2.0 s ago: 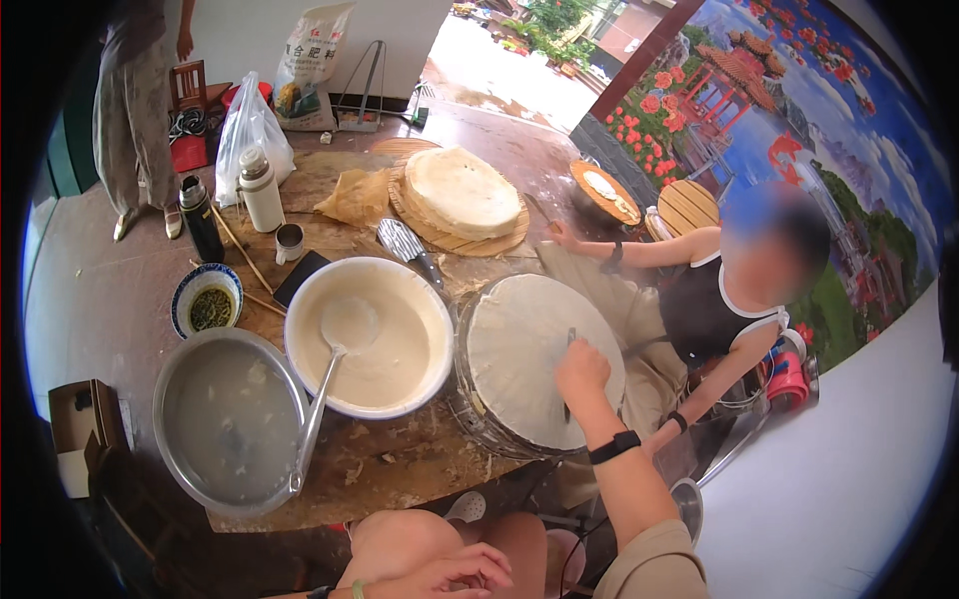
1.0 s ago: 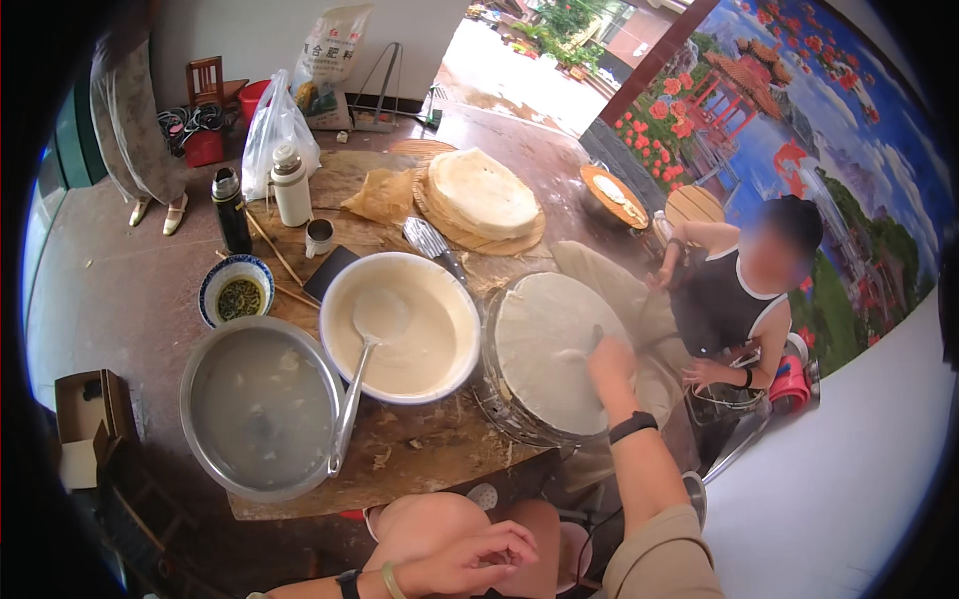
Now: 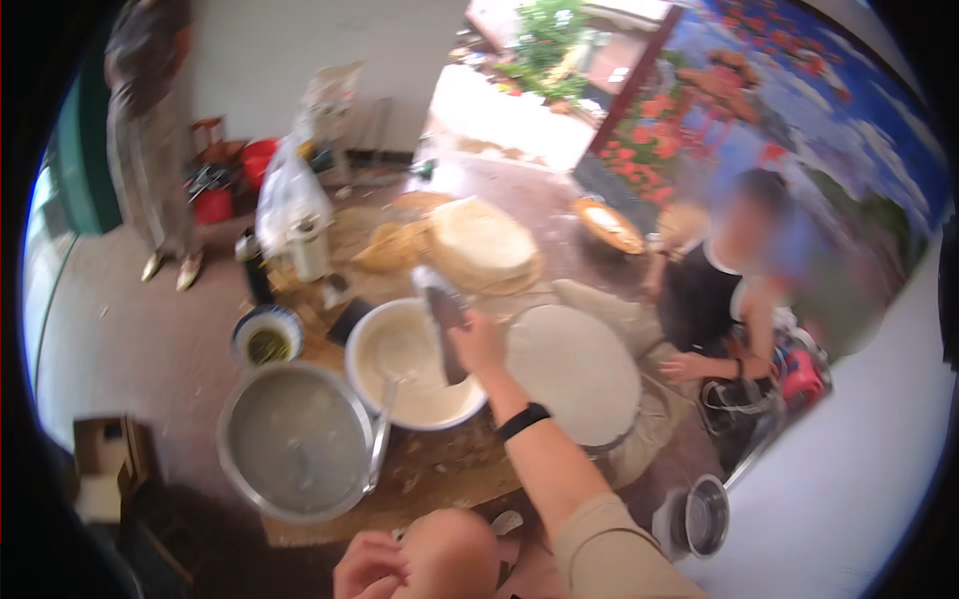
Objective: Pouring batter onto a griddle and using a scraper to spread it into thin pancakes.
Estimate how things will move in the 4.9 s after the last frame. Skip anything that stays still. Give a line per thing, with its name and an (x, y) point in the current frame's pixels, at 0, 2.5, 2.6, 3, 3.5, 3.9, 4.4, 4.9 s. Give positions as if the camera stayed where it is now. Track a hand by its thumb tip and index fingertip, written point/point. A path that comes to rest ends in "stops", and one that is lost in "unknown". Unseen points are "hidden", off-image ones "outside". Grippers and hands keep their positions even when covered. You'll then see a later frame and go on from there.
dark half-moon batter scraper: (448, 331) hidden hidden (615, 520) (644, 519) (664, 518) (686, 425) (678, 149)
right hand: (452, 327)/(460, 312) (656, 548)/(644, 541) (651, 525)/(636, 517) (634, 517)/(620, 511) (609, 480)/(594, 476) (676, 515)/(664, 512) unknown

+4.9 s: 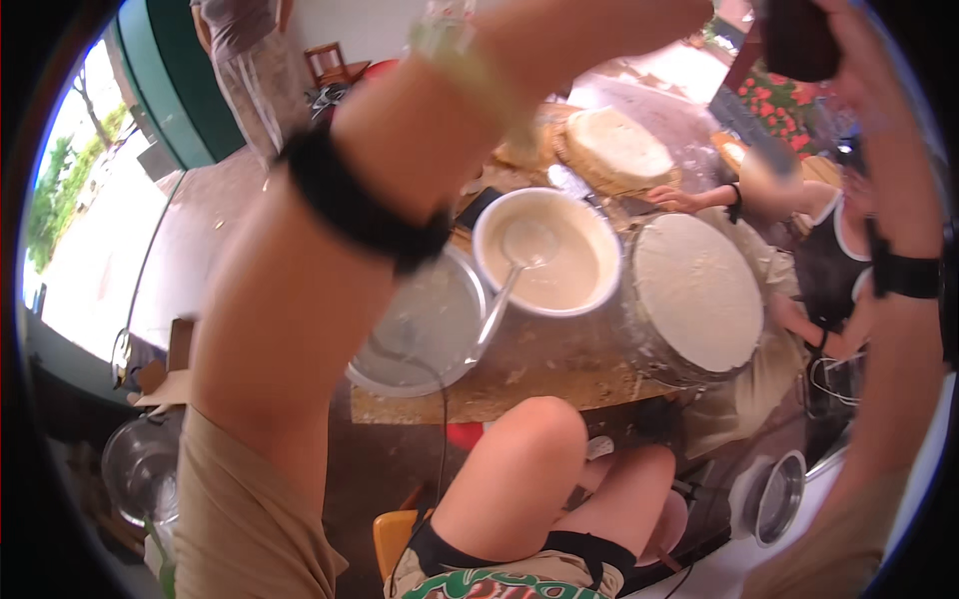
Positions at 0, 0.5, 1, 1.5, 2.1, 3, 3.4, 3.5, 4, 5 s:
dark half-moon batter scraper: (800, 36) (782, 325) (681, 444) (732, 343) (668, 245) (743, 324) hidden hidden hidden (708, 429)
left hand: outside/(654, 18) (630, 485)/(643, 463) (643, 557)/(659, 538) (735, 442)/(753, 401) (685, 408)/(692, 387) (681, 393)/(681, 355) (597, 334)/(515, 218) (533, 319)/(407, 207) (363, 306)/(230, 243) (676, 505)/(719, 399)
right hand: outside (807, 325)/(799, 302) (695, 438)/(684, 426) (736, 335)/(741, 317) (668, 234)/(672, 221) (750, 314)/(745, 299) (714, 394)/(702, 384) (707, 391)/(695, 383) (706, 381)/(693, 376) (718, 429)/(714, 412)

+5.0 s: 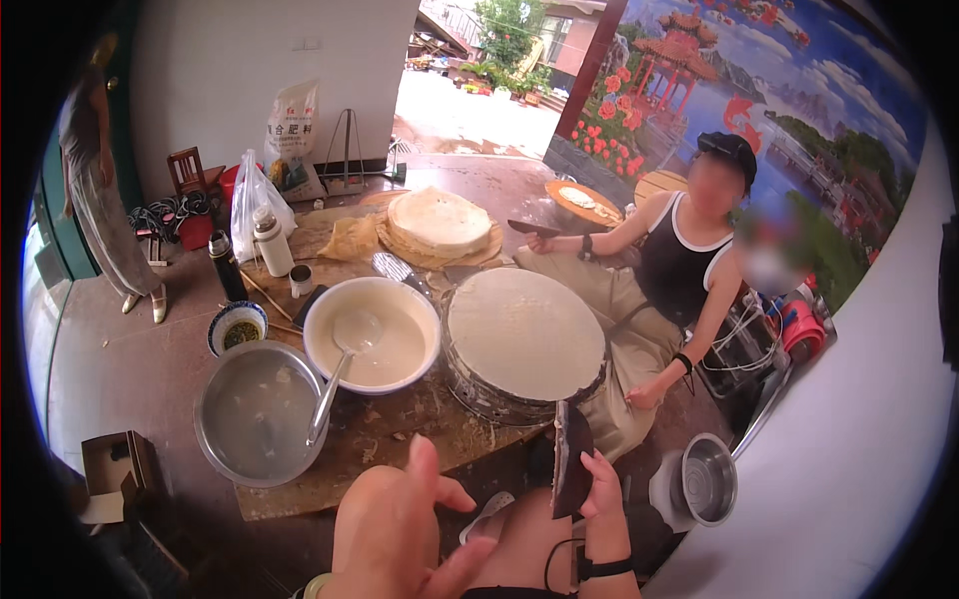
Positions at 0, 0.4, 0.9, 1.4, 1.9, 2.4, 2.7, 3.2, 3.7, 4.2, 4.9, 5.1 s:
dark half-moon batter scraper: (571, 458) (564, 468) (570, 467) (580, 481) (583, 483) (596, 462) (583, 486) (584, 493) (596, 503) (593, 500) (602, 470) (595, 454)
left hand: (464, 538)/(421, 433) outside/(499, 574) outside outside outside outside outside outside outside outside outside outside
right hand: (581, 455)/(572, 441) (578, 461)/(567, 450) (578, 466)/(569, 452) (590, 477)/(580, 465) (607, 478)/(593, 467) (610, 471)/(596, 465) (598, 475)/(590, 469) (600, 492)/(594, 480) (614, 498)/(607, 485) (610, 496)/(603, 485) (615, 488)/(607, 479) (611, 476)/(593, 472)

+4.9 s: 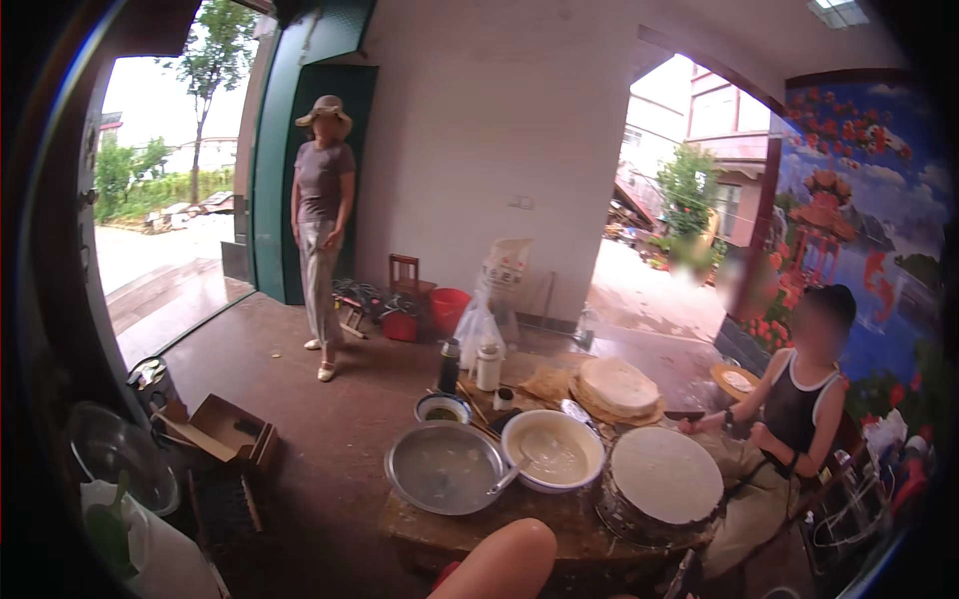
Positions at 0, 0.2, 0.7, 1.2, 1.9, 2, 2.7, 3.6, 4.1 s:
dark half-moon batter scraper: (686, 577) (686, 562) (695, 557) (701, 551) (696, 556) (697, 559) (703, 558) (700, 556) (679, 584)

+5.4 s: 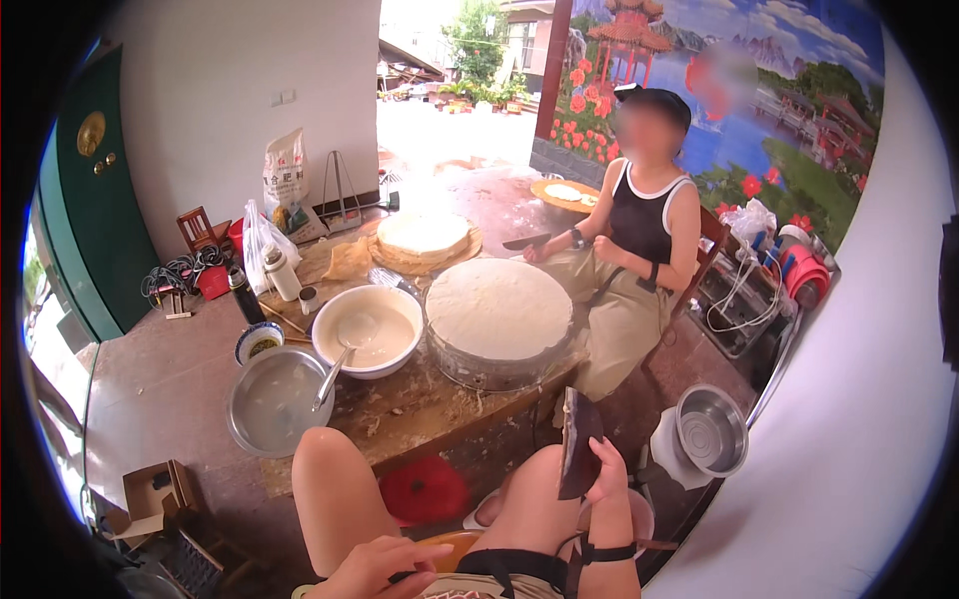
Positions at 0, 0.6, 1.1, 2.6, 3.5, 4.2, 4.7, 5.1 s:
dark half-moon batter scraper: (580, 443) (584, 440) (592, 430) (565, 438) (558, 469) hidden hidden hidden
left hand: (433, 572)/(447, 543) (442, 572)/(458, 548) (473, 548)/(489, 522) (498, 505)/(518, 480) (540, 378)/(555, 360) (522, 387)/(525, 374) unknown
right hand: (591, 437)/(584, 426) (595, 437)/(587, 422) (603, 426)/(597, 420) (575, 436)/(570, 427) (573, 445)/(554, 444) (477, 427)/(466, 430) (343, 423)/(334, 431) (367, 404)/(355, 411)

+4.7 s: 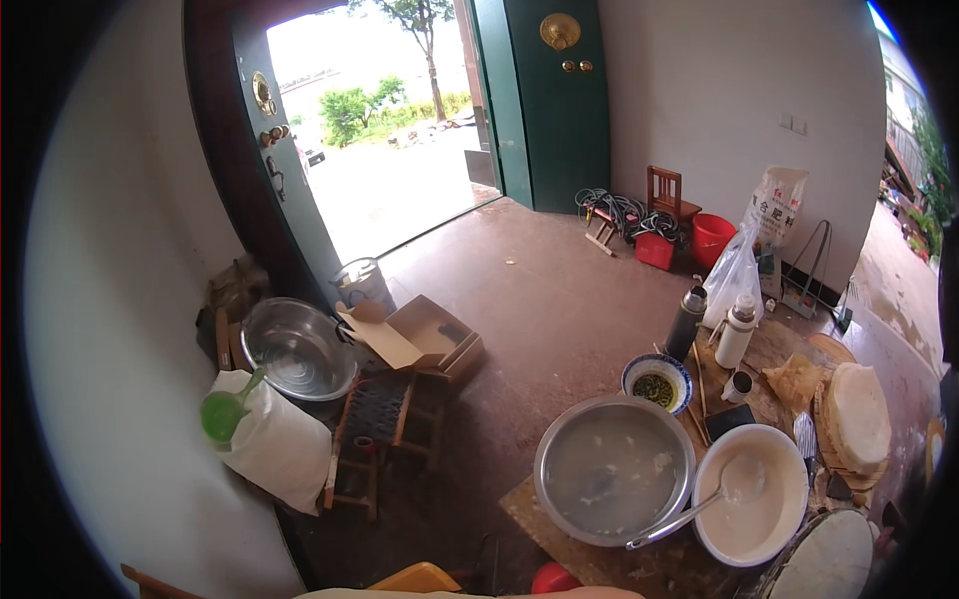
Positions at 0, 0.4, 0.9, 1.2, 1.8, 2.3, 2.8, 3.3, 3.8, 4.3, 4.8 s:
dark half-moon batter scraper: hidden hidden outside outside outside outside outside outside outside hidden (792, 580)
right hand: (630, 524)/(615, 516) (663, 533)/(650, 523) outside outside outside outside outside outside outside unknown

